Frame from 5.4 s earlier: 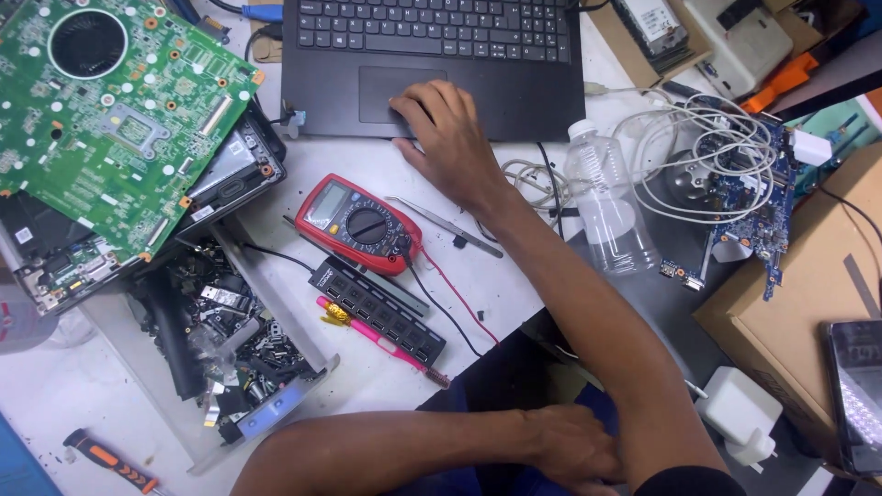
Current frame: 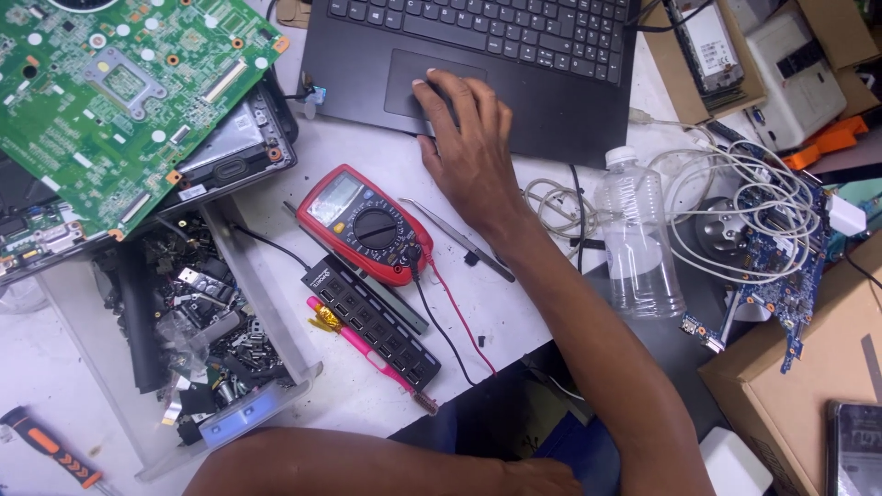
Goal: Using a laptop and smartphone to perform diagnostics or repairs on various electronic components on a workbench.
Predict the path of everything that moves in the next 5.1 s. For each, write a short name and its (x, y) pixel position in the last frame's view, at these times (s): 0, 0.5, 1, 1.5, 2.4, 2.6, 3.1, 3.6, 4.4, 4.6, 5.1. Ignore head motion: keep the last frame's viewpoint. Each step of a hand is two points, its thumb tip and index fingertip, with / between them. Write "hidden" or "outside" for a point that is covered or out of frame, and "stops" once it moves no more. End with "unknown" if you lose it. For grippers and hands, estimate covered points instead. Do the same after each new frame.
right hand: (422, 136)/(419, 83) (427, 132)/(419, 82) (428, 133)/(420, 91) (436, 129)/(422, 89) (427, 134)/(421, 103) (428, 133)/(420, 93) (424, 135)/(421, 85) (430, 133)/(421, 89) stops

